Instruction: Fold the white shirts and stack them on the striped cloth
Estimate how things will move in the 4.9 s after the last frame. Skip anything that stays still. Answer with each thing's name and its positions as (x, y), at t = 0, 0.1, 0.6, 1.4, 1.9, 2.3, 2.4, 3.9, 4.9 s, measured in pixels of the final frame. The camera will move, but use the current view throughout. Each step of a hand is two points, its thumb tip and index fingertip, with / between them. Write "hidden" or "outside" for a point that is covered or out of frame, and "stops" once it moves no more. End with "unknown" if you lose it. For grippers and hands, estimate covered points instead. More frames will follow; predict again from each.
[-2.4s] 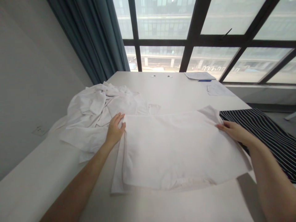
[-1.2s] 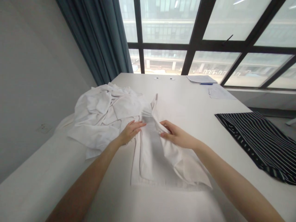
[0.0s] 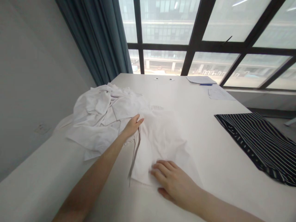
white shirt: (163, 147) (163, 147) (163, 146) (174, 142) (172, 140) stops
left hand: (144, 118)/(141, 121) (144, 118)/(141, 121) (144, 118)/(144, 116) (145, 127)/(142, 128) (142, 154)/(133, 156) (154, 161)/(155, 154) (154, 161)/(156, 153) (137, 163)/(154, 158) (141, 157)/(154, 156)
right hand: (157, 189)/(150, 175) (160, 185)/(153, 177) (166, 194)/(156, 186) (210, 153)/(198, 139) (208, 137)/(197, 124) (196, 166)/(188, 154) (195, 167)/(186, 156) (195, 162)/(190, 152) (199, 158)/(191, 152)

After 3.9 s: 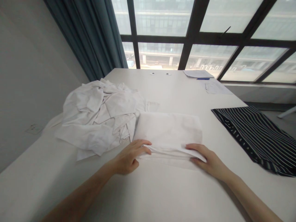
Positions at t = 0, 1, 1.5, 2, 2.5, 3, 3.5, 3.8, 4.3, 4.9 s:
left hand: (133, 161)/(150, 155) (136, 155)/(150, 153) (139, 152)/(148, 145) (141, 155)/(148, 157) (141, 152)/(148, 153) (142, 151)/(143, 151) (140, 146)/(138, 150) (134, 135)/(135, 130) (141, 137)/(145, 126) (144, 147)/(147, 144)
right hand: (192, 157)/(187, 148) (196, 153)/(187, 148) (196, 153)/(188, 147) (196, 156)/(190, 150) (203, 148)/(197, 145) (208, 152)/(201, 150) (202, 148)/(200, 153) (201, 144)/(201, 135) (198, 144)/(195, 138) (197, 152)/(193, 142)

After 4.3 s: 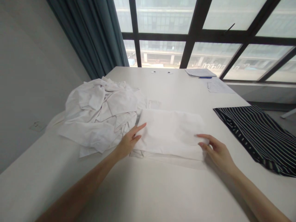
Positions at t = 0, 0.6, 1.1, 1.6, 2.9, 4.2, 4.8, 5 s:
left hand: (142, 136)/(146, 125) (145, 146)/(148, 143) (149, 151)/(149, 148) (145, 148)/(143, 150) (132, 153)/(136, 153) (143, 152)/(142, 154) stops
right hand: (200, 143)/(197, 137) (198, 151)/(195, 141) (191, 157)/(182, 151) (197, 157)/(186, 149) (193, 167)/(187, 167) (194, 157)/(191, 156) (206, 157)/(201, 158) (201, 162)/(198, 165)

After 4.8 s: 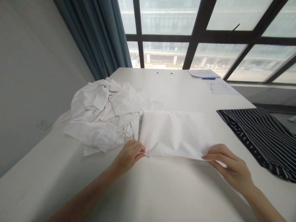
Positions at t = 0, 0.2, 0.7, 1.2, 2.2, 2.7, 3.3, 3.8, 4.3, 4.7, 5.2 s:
left hand: (145, 152)/(142, 154) (145, 152)/(142, 154) (144, 153)/(142, 155) (143, 153)/(140, 156) (143, 153)/(149, 154) (165, 158)/(177, 158) (168, 160)/(177, 153) (164, 145)/(170, 144) (166, 154)/(175, 152) (166, 155)/(175, 150) (168, 166)/(177, 159)
right hand: (209, 160)/(204, 160) (204, 165)/(201, 168) (201, 164)/(204, 170) (205, 161)/(214, 170) (208, 163)/(204, 168) (205, 160)/(205, 168) (207, 145)/(207, 135) (212, 144)/(209, 134) (203, 150)/(207, 134) (204, 149)/(207, 133) (208, 146)/(207, 135)

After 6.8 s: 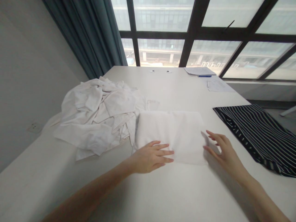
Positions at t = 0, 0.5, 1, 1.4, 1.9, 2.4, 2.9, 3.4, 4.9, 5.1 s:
white shirt: (170, 136) (170, 136) (170, 136) (171, 137) (170, 137) (170, 137) (169, 152) (171, 154) stops
left hand: (165, 164)/(173, 162) (163, 156)/(171, 144) (163, 156)/(162, 156) (163, 158)/(159, 161) (163, 155)/(164, 153) (163, 159)/(170, 145) (168, 209)/(171, 168) (127, 131)/(140, 122) (157, 125)/(159, 118) (156, 123)/(158, 118)
right hand: (206, 146)/(205, 133) (186, 162)/(181, 160) (186, 161)/(183, 160) (186, 163)/(184, 163) (186, 164)/(185, 166) (186, 156)/(181, 143) (193, 175)/(184, 159) (173, 160)/(165, 156) (143, 185)/(131, 174) (145, 189)/(132, 180)

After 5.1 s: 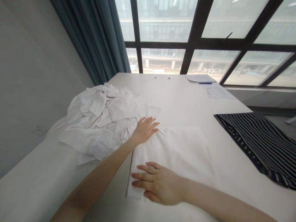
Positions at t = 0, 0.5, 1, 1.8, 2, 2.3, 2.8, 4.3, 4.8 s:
left hand: (157, 129)/(159, 123) (158, 130)/(157, 122) (155, 133)/(152, 121) (171, 157)/(168, 134) (170, 158)/(167, 135) (164, 144)/(166, 132) (158, 137)/(152, 124) (170, 173)/(173, 154) (169, 212)/(181, 190)
right hand: (145, 198)/(132, 187) (174, 131)/(170, 127) (178, 133)/(179, 125) (176, 142)/(173, 131) (174, 153)/(170, 139) (178, 169)/(172, 151) (186, 175)/(178, 164) (189, 139)/(189, 128) (191, 139)/(190, 129)

